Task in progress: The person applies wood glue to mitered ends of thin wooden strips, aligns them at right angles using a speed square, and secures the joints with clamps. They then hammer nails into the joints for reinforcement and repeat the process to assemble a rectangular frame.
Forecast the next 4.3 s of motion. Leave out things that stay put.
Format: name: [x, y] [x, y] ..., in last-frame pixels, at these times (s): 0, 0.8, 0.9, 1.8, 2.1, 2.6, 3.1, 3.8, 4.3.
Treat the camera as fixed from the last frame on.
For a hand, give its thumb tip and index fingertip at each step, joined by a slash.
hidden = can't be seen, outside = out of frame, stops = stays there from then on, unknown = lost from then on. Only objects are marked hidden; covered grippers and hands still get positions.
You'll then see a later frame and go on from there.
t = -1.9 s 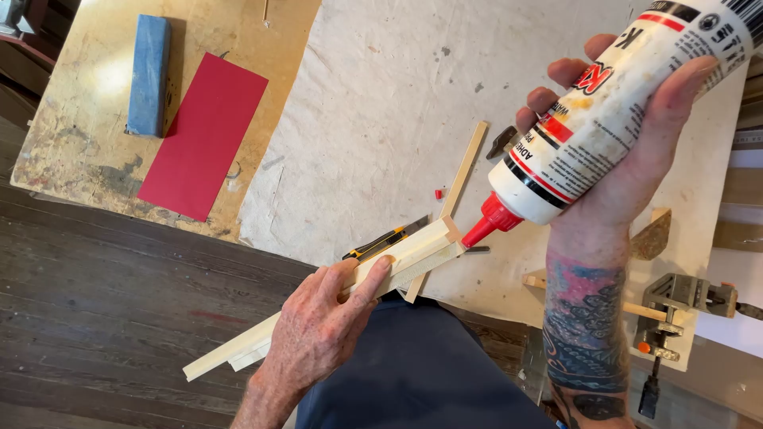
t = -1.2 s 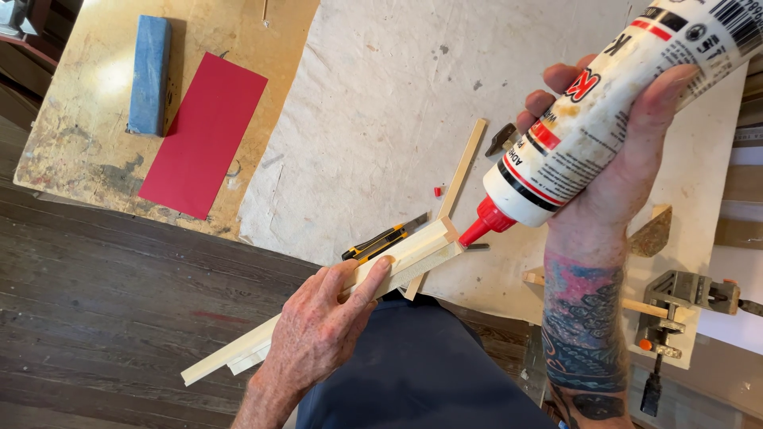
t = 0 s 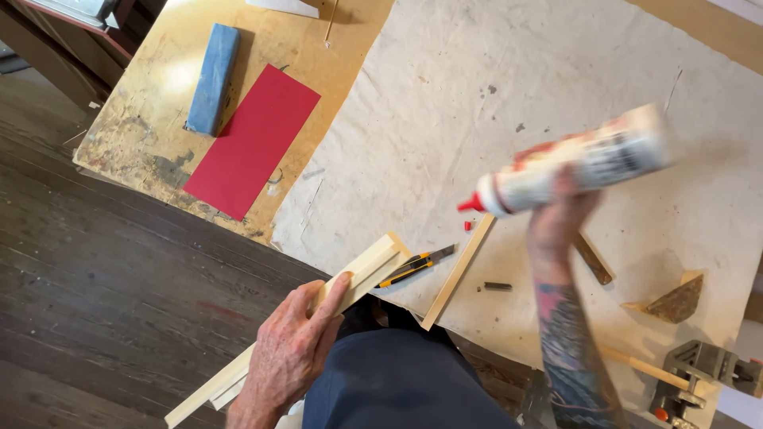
white glue bottle with red nozzle: [570, 164] [659, 186] [658, 187] [660, 184] [649, 141] [429, 134] [454, 144] stops
long mitered wooden strip: [281, 329] [336, 318] [335, 319] [337, 325] [333, 324] [291, 342] [338, 316] [357, 318] [357, 324]
short mitered wooden strip: [312, 328] [366, 329] [366, 330] [368, 336] [362, 335] [322, 339] [361, 332] [381, 338] [384, 344]
left hand: [338, 314]/[344, 275] [382, 324]/[405, 295] [381, 325]/[405, 296] [383, 331]/[408, 303] [375, 334]/[399, 300] [336, 344]/[342, 305] [369, 334]/[395, 296] [384, 344]/[415, 307] [387, 350]/[418, 312]
right hand: [557, 166]/[560, 144] [733, 181]/[633, 150] [737, 186]/[632, 153] [752, 189]/[642, 145] [618, 151]/[617, 102] [412, 134]/[457, 107] [536, 298]/[474, 253] [609, 361]/[515, 300] [605, 373]/[513, 293]

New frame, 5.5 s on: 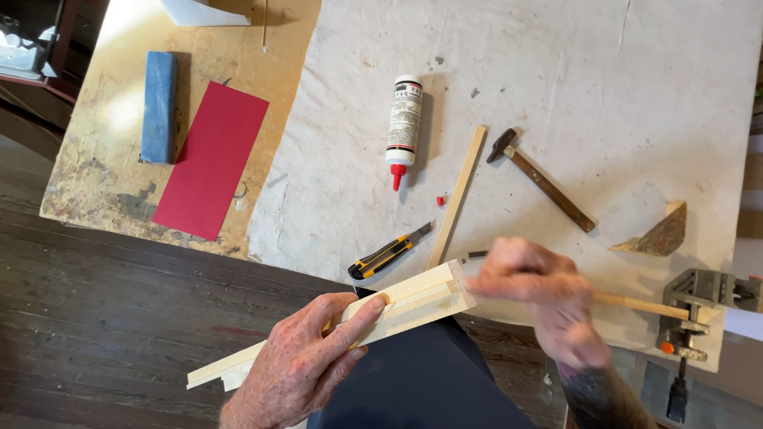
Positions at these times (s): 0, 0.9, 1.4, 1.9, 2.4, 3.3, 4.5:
long mitered wooden strip: [322, 323] [303, 324] [315, 317] [348, 308] [446, 295] outside [708, 213]
short mitered wooden strip: [351, 338] [333, 333] [345, 326] [374, 321] [464, 321] [755, 334] [644, 291]
rusty triangular speed square: [659, 234] [659, 234] [659, 234] [659, 234] [659, 234] [659, 234] [664, 253]
left hand: [357, 344]/[376, 302] [350, 318]/[369, 288] [356, 324]/[366, 282] [375, 330]/[388, 281] [506, 360]/[557, 368] [756, 352]/outside [653, 262]/[648, 244]
right hand: [588, 340]/[481, 301] [505, 362]/[445, 271] [558, 319]/[472, 246] [570, 350]/[506, 245] [581, 314]/[572, 235] outside [706, 234]/[725, 214]

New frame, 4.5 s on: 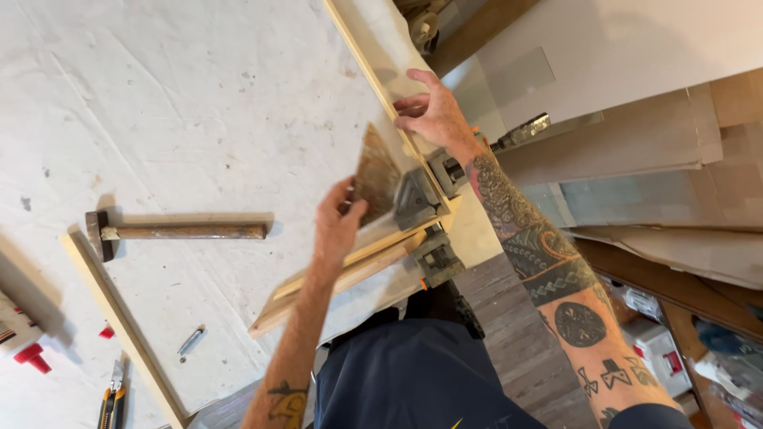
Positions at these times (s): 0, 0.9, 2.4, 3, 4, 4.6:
long mitered wooden strip: [381, 95] [401, 99] [409, 112] stops
pinkish scrap wood stick: [343, 281] [343, 281] [347, 275] [402, 249] [400, 246] [395, 245]
rusty triangular speed square: [376, 176] [407, 185] [412, 205] [414, 191] [417, 186] [414, 185]
metal corner clamp with two screw handles: [432, 209] [432, 209] [432, 209] [432, 209] [446, 202] [441, 199]
left hand: [363, 202]/[356, 177] [395, 206]/[392, 185] [355, 279]/[362, 257] [415, 245]/[431, 235] [436, 237]/[433, 232] [434, 238]/[431, 230]
right hand: [394, 124]/[407, 75] [395, 117]/[405, 69] [418, 228]/[385, 176] [479, 298]/[489, 269] [473, 312]/[452, 326] [468, 307]/[456, 326]

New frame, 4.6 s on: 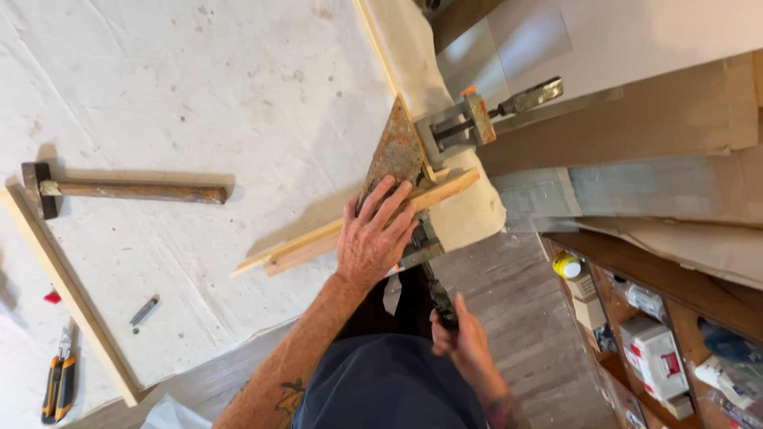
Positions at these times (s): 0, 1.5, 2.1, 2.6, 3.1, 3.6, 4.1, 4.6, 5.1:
long mitered wooden strip: [383, 60] [383, 51] [388, 51] [381, 39] [384, 58] stops
rusty triangular speed square: [396, 155] [404, 144] [406, 145] [407, 134] [409, 130] [407, 139] stops
metal corner clamp with two screw handles: [432, 176] [443, 164] [443, 164] [443, 164] [443, 164] [441, 169] stops
left hand: [415, 217]/[412, 207] [432, 213]/[434, 174] [439, 217]/[440, 177] [439, 199]/[440, 172] [443, 201]/[443, 176] stops
right hand: [454, 298]/[438, 317] [378, 52]/[388, 31] [382, 54]/[394, 36] [527, 113]/[518, 84] [387, 73]/[394, 44] [543, 112]/[533, 79] [546, 107]/[543, 82] [542, 108]/[535, 92] [522, 125]/[516, 102]

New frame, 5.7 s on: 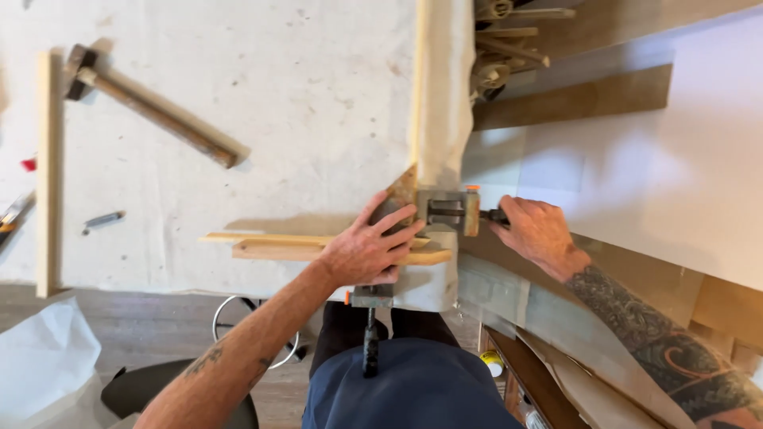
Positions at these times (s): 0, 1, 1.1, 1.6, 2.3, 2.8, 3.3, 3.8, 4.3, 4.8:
pinkish scrap wood stick: [337, 253] [337, 253] [337, 253] [337, 253] [375, 260] [316, 264] stops
rusty triangular speed square: [401, 199] [399, 200] [402, 193] [398, 196] [390, 224] stops
left hand: [399, 261]/[406, 241] [402, 271]/[405, 241] [401, 272]/[408, 242] [398, 265]/[404, 237] [373, 253]/[393, 225] [313, 253]/[321, 249] [315, 255]/[322, 247] [316, 261]/[324, 242] [310, 270]/[322, 241] [309, 270]/[320, 244]
right hand: [493, 223]/[507, 213] [389, 328]/[351, 348] [378, 328]/[357, 352] [362, 337]/[363, 336] [352, 278]/[428, 260] [354, 281]/[394, 261] [361, 278]/[383, 261] stops

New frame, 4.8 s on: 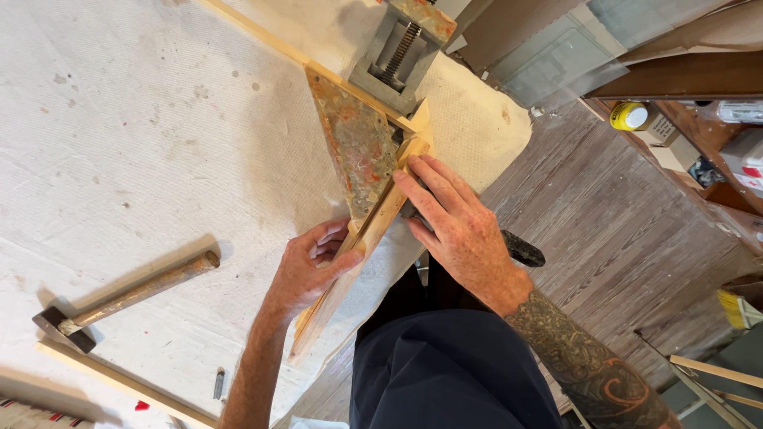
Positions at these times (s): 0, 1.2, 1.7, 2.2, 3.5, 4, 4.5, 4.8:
short mitered wooden strip: [353, 235] [351, 235] [351, 235] [351, 235] [362, 249] [384, 209] [377, 225] [381, 216]
pinkish scrap wood stick: [360, 250] [359, 247] [357, 246] [357, 244] [380, 242] [383, 235] [397, 232] [401, 230]
rusty triangular speed square: [356, 141] [356, 141] [356, 141] [356, 141] [391, 105] [437, 71] stops
left hand: [362, 257]/[350, 224] [344, 244]/[351, 222] [345, 243]/[352, 218] [347, 241]/[351, 214] [403, 178]/[421, 127] [414, 142]/[410, 136] [407, 150]/[439, 87] [408, 148]/[451, 69]
right hand: [408, 213]/[392, 174] [409, 216]/[398, 173] [408, 216]/[397, 171] [409, 218]/[398, 171] [405, 208]/[401, 164] [409, 213]/[403, 165] [415, 194]/[409, 165] [418, 189]/[411, 161]

